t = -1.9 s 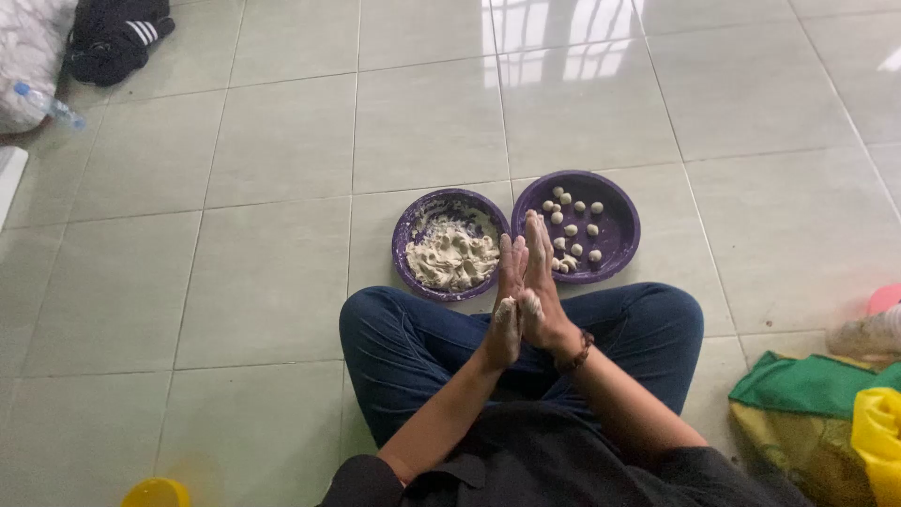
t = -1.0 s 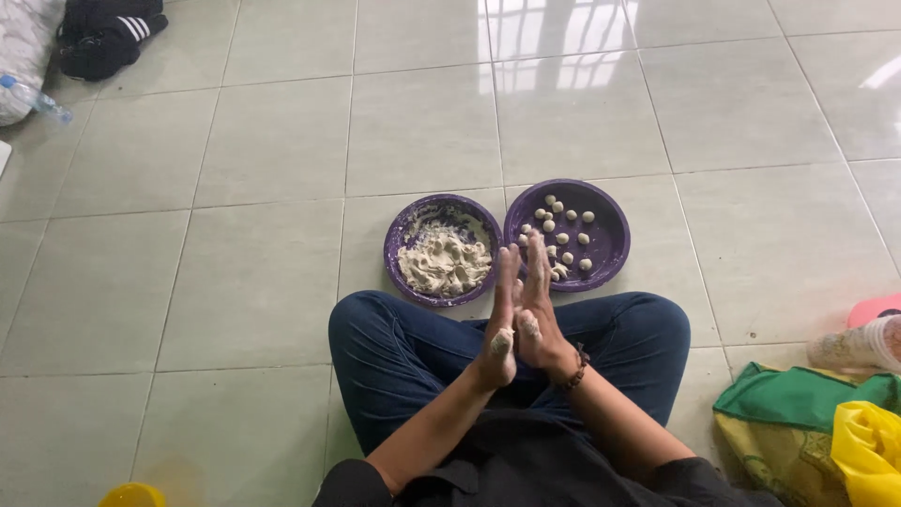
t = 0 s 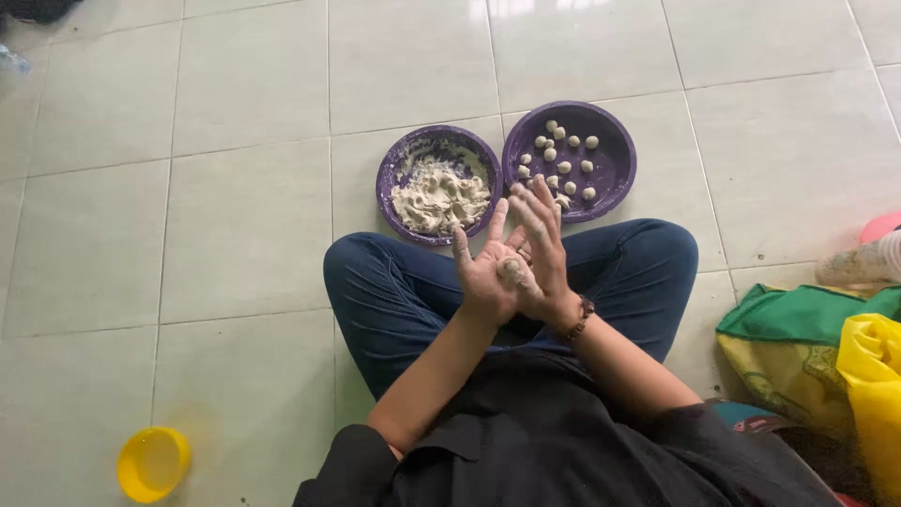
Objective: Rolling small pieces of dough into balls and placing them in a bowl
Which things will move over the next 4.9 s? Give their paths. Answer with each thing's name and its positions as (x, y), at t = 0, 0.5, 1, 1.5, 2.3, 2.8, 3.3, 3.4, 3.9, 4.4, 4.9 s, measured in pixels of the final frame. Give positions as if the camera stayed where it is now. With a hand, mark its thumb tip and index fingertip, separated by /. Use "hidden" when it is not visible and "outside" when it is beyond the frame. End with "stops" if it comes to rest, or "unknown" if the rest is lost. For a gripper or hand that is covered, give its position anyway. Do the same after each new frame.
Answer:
small white dough ball: (515, 259) (525, 237) (570, 197) (602, 168) stops
left hand: (450, 233)/(500, 201) (455, 222)/(498, 197) (457, 174)/(468, 179) (420, 156)/(423, 171) (437, 184)/(440, 187) (444, 188)/(441, 187) (450, 187)/(453, 187) (455, 194)/(454, 187) (462, 198)/(453, 191) (465, 191)/(460, 189) (469, 186)/(459, 180)
right hand: (513, 267)/(513, 198) (532, 243)/(528, 227) (635, 156)/(623, 133) (519, 164)/(511, 169) (467, 192)/(468, 194) (463, 217)/(467, 221) (459, 219)/(462, 223) (459, 214)/(464, 219) (488, 198)/(491, 193) (479, 190)/(484, 192) (492, 162)/(476, 147)

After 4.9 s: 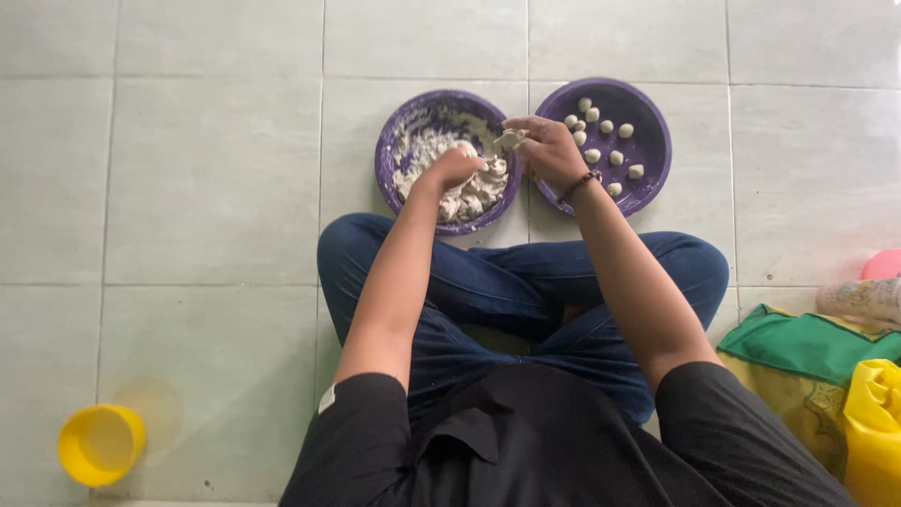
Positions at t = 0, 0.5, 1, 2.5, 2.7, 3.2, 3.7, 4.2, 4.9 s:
small white dough piece: (508, 139) (473, 169) (474, 171) hidden hidden (587, 276) (601, 293) (608, 287) (618, 279)
left hand: (486, 166)/(471, 155) (420, 115)/(490, 107) (421, 118)/(489, 101) (457, 242)/(506, 144) (455, 257)/(505, 153) (490, 288)/(539, 179) (540, 309)/(586, 179) (524, 291)/(570, 159) (556, 316)/(595, 175)
right hand: (521, 146)/(504, 125) (474, 177)/(471, 169) (501, 161)/(503, 142) (520, 281)/(557, 151) (548, 293)/(582, 171) (627, 291)/(678, 177) (635, 332)/(697, 181) (609, 405)/(627, 228) (633, 300)/(698, 173)

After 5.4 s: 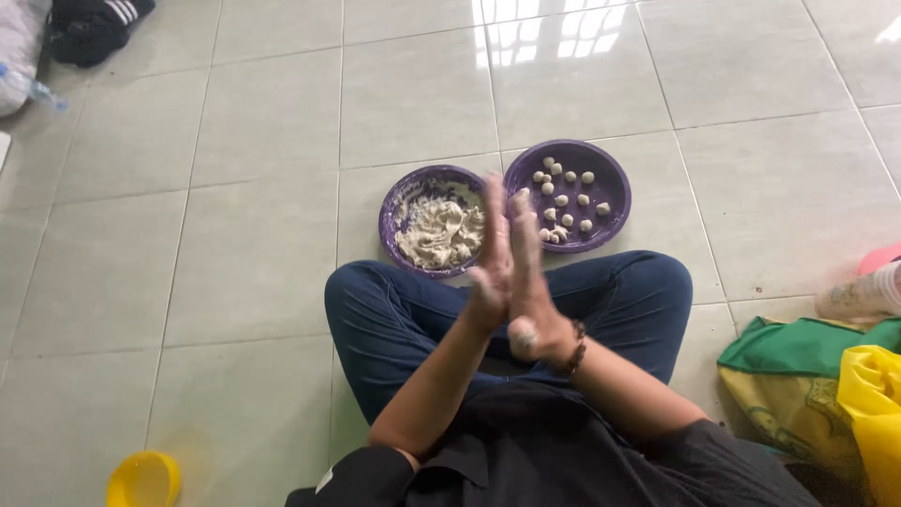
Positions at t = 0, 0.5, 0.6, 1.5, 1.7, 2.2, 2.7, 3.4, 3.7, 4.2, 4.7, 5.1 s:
small white dough piece: (517, 262) (506, 265) (504, 268) (496, 290) (506, 274) (504, 276) (502, 278) (516, 279) (519, 279) (506, 283) (523, 274) (514, 281)
left hand: (509, 305)/(495, 190) (450, 283)/(478, 174) (469, 281)/(494, 187) (448, 300)/(463, 182) (464, 304)/(476, 189) (484, 297)/(506, 201) (456, 293)/(466, 182) (488, 300)/(489, 198) (484, 309)/(488, 197) (462, 314)/(469, 184) (497, 306)/(503, 195) (469, 306)/(488, 206)
right hand: (511, 337)/(528, 213) (508, 273)/(527, 178) (517, 327)/(529, 195) (501, 352)/(513, 229) (522, 289)/(536, 181) (508, 317)/(518, 204) (516, 331)/(510, 222) (535, 328)/(545, 204) (534, 308)/(542, 198) (518, 281)/(525, 199) (504, 281)/(528, 203) (536, 266)/(550, 179)

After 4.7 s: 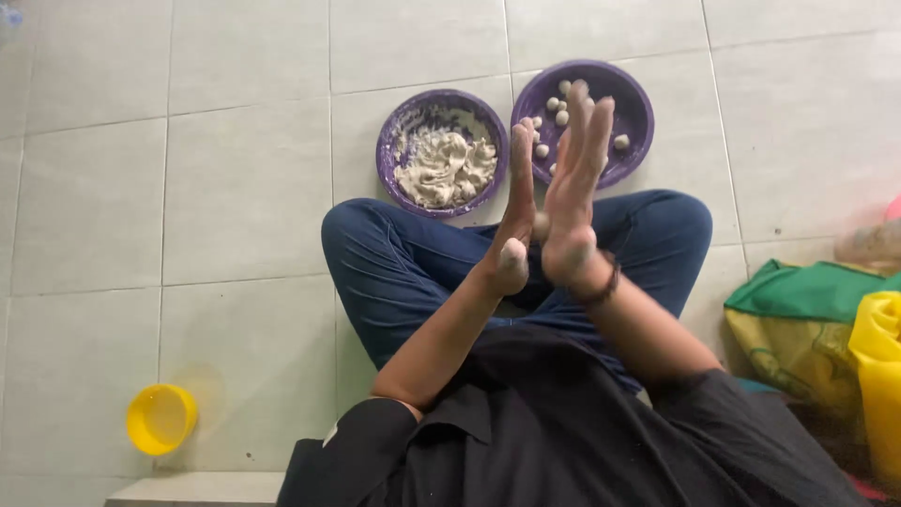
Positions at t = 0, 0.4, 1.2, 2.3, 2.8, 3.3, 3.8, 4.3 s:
small white dough piece: (541, 225) (530, 232) (525, 246) (547, 230) (508, 230) (541, 230) stops
left hand: (512, 260)/(522, 133) (481, 260)/(504, 147) (489, 230)/(507, 135) (499, 264)/(532, 144) (476, 265)/(490, 135) (515, 276)/(528, 142) (481, 246)/(502, 137) (489, 259)/(514, 139)
right hand: (518, 233)/(549, 144) (556, 217)/(576, 115) (542, 289)/(552, 172) (551, 270)/(587, 126) (536, 224)/(562, 95) (553, 243)/(596, 108) (541, 314)/(552, 171) (557, 249)/(577, 116)

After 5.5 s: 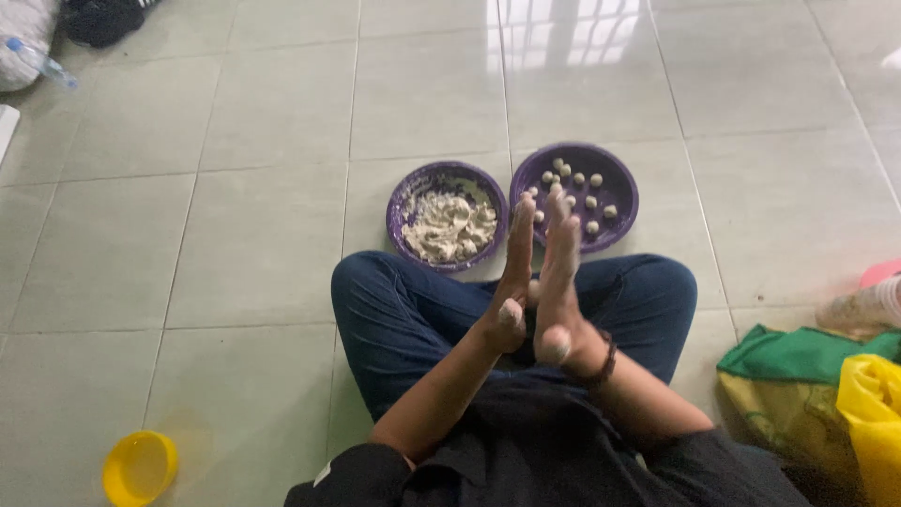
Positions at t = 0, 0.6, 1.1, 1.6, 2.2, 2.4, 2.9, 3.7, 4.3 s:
small white dough piece: (534, 292) (519, 287) (531, 273) (521, 288) (530, 277) (532, 274) (512, 285) (540, 289) (530, 300)
left hand: (502, 318)/(528, 209) (479, 302)/(486, 168) (477, 297)/(515, 191) (489, 295)/(508, 185) (488, 298)/(486, 183) (509, 302)/(518, 207) (478, 303)/(489, 186) (519, 327)/(527, 197) (499, 324)/(500, 194)
right hand: (555, 345)/(569, 215) (522, 368)/(533, 238) (538, 296)/(563, 184) (532, 299)/(544, 199) (521, 304)/(524, 215) (552, 283)/(579, 179) (519, 306)/(532, 217) (540, 341)/(561, 210) (543, 383)/(561, 238)

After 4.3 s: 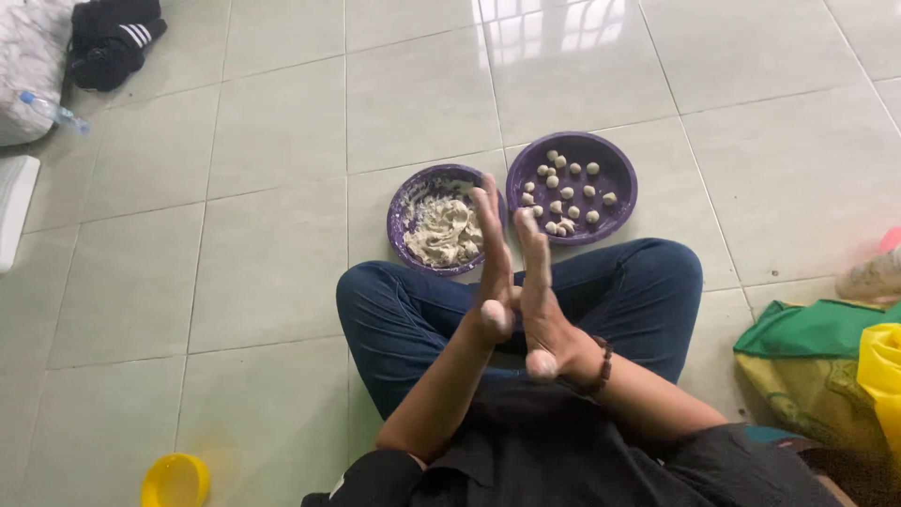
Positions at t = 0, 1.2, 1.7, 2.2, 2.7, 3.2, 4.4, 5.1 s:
small white dough piece: (517, 296) (548, 292) (515, 289) (532, 274) (504, 280) (527, 273) hidden (533, 284)
left hand: (487, 321)/(478, 194) (516, 371)/(525, 225) (491, 321)/(475, 179) (509, 368)/(511, 209) (481, 324)/(463, 186) (512, 361)/(505, 204) (492, 309)/(479, 193) (516, 294)/(515, 188)
right hand: (535, 376)/(543, 231) (609, 349)/(595, 188) (558, 295)/(566, 150) (562, 328)/(580, 181) (542, 365)/(518, 216) (553, 351)/(545, 208) (530, 289)/(541, 179) (562, 294)/(569, 185)

